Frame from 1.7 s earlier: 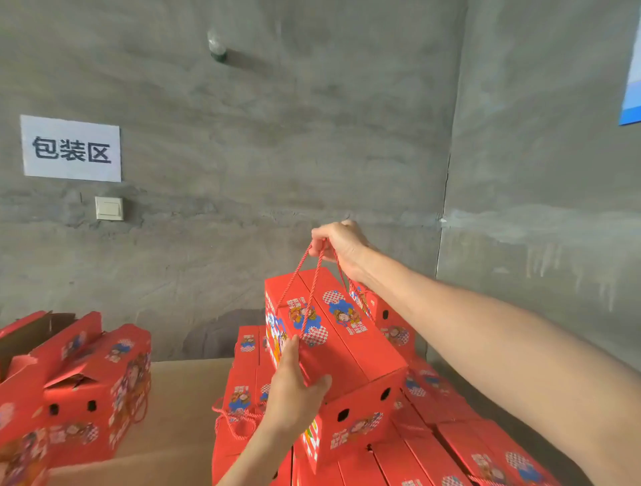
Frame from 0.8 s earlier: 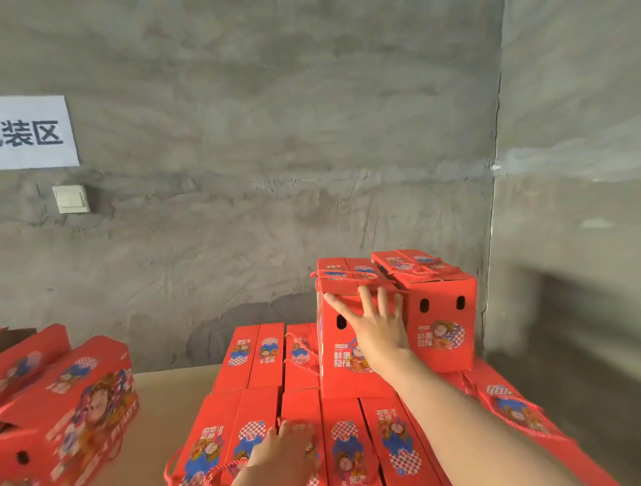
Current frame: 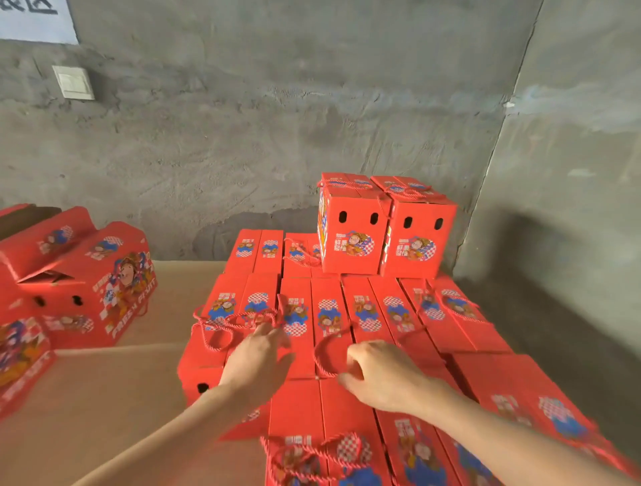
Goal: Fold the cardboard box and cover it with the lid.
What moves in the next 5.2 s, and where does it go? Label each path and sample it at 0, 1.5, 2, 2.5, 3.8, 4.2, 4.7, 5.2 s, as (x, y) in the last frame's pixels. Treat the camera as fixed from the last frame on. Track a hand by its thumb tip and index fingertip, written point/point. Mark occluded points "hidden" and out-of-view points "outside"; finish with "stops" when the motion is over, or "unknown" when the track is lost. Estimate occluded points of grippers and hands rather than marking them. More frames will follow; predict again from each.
red cardboard fruit box: (325, 441) outside (312, 456) (279, 225) (293, 224) stops
left hand: (292, 348)/(291, 340) (266, 481)/(281, 470) (207, 451)/(185, 259) (247, 243)/(252, 198) (198, 354)/(216, 337) outside unknown
right hand: (333, 372)/(350, 368) (309, 393)/(300, 397) (286, 67)/(275, 51) (261, 69)/(260, 70) (270, 342)/(269, 332) (171, 383)/(177, 362) unknown

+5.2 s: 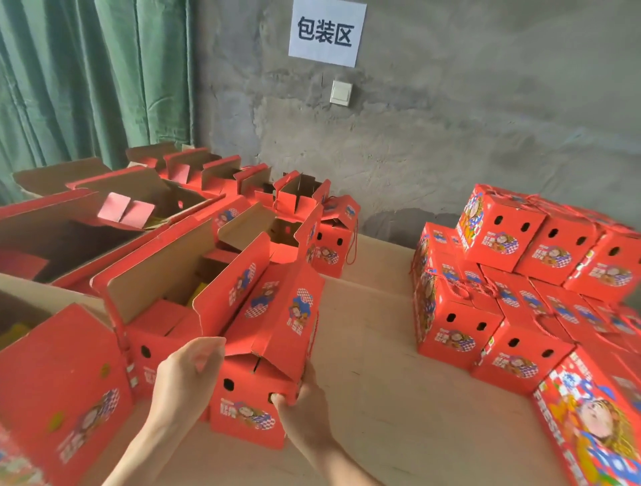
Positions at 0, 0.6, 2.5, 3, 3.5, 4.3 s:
red cardboard fruit box: (266, 353) (364, 428) (386, 435) (378, 432) (370, 430) (371, 430)
left hand: (217, 347)/(226, 338) (305, 332)/(298, 331) (337, 374)/(352, 365) unknown
right hand: (275, 397)/(291, 351) (495, 426)/(492, 437) (494, 453)/(479, 432) unknown

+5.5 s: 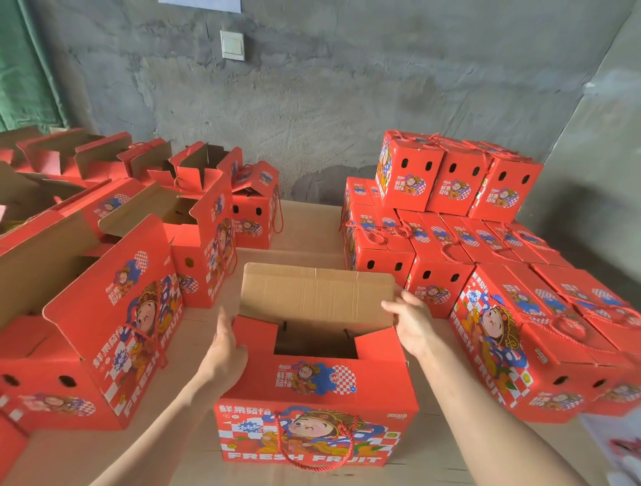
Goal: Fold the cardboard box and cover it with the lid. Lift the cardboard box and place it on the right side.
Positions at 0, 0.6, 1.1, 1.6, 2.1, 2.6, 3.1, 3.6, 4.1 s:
red cardboard fruit box: (316, 381) (314, 392) (313, 392) (312, 392) (314, 390) (316, 374) (346, 384) (349, 386) (351, 394)
left hand: (236, 343)/(219, 298) (286, 352)/(266, 334) (288, 351)/(285, 306) (286, 334)/(291, 307) (324, 363)/(329, 328) (318, 338)/(332, 321) (295, 341)/(308, 375) (296, 295)/(300, 282) (313, 271)/(315, 264)
right hand: (380, 310)/(384, 289) (380, 345)/(371, 319) (358, 351)/(349, 321) (361, 349)/(347, 323) (358, 357)/(341, 338) (365, 347)/(363, 319) (391, 360)/(396, 374) (374, 295)/(367, 294) (351, 274)/(345, 275)

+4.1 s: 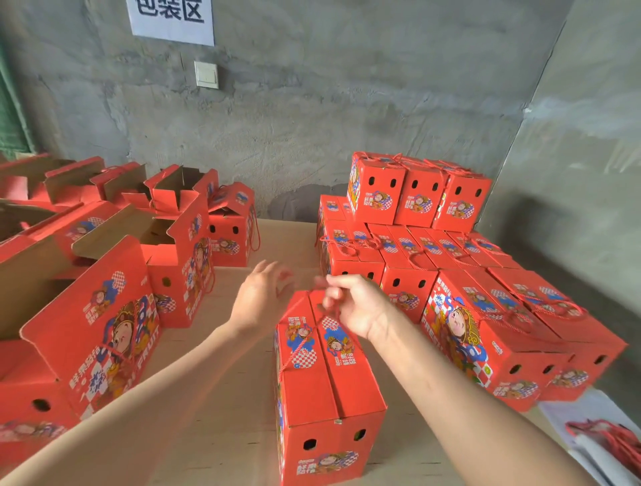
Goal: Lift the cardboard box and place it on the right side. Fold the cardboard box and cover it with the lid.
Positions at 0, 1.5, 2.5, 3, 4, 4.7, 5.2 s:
red cardboard fruit box: (325, 391) (293, 253) (375, 185) (399, 183) (491, 207) (407, 206) (407, 206)
red cardboard fruit box: (72, 356) (72, 356) (72, 356) (72, 356) (72, 356) (72, 356) (26, 340)
left hand: (288, 281)/(289, 274) (313, 228)/(303, 214) (357, 204)/(351, 204) (388, 193)/(380, 182) (458, 224)/(466, 207) (179, 282)/(187, 275) (15, 275)/(40, 275)
right hand: (322, 281)/(316, 281) (337, 124)/(333, 121) (361, 172)/(371, 184) (403, 193)/(401, 195) (479, 207)/(491, 198) (299, 255)/(294, 260) (62, 281)/(100, 314)

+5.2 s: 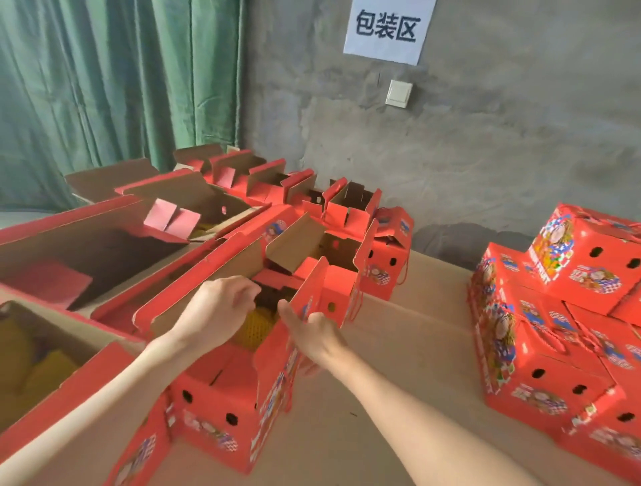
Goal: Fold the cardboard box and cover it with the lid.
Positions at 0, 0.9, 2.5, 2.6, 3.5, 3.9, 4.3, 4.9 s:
red cardboard fruit box: (240, 356) (316, 416) (399, 465) (403, 471) (398, 474) (396, 470) (396, 468) (401, 482)
left hand: (246, 286)/(260, 290) (254, 281)/(261, 268) unknown
right hand: (276, 302)/(294, 344) (411, 377)/(396, 369) outside outside (524, 481)/(507, 481) (510, 483)/(518, 468) (494, 466)/(527, 416) (485, 467)/(493, 435)

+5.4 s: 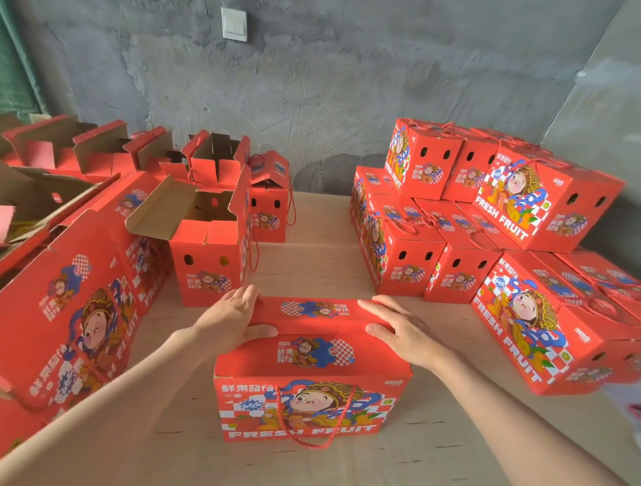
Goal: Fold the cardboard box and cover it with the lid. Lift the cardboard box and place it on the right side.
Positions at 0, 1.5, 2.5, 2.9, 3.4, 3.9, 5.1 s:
red cardboard fruit box: (311, 369) (319, 363) (376, 361) (382, 362) (384, 343) (388, 351) (519, 242)
left hand: (280, 328)/(261, 297) (318, 353)/(303, 308) (341, 244)/(357, 236) (345, 253)/(356, 230) (338, 294)/(341, 285) (357, 314)/(352, 298) (567, 195)/(495, 162)
right hand: (364, 323)/(356, 299) (364, 319)/(386, 314) (378, 283)/(372, 275) (365, 251)/(366, 244) (372, 205)/(378, 193) (423, 297)/(421, 284) (550, 50)/(551, 58)

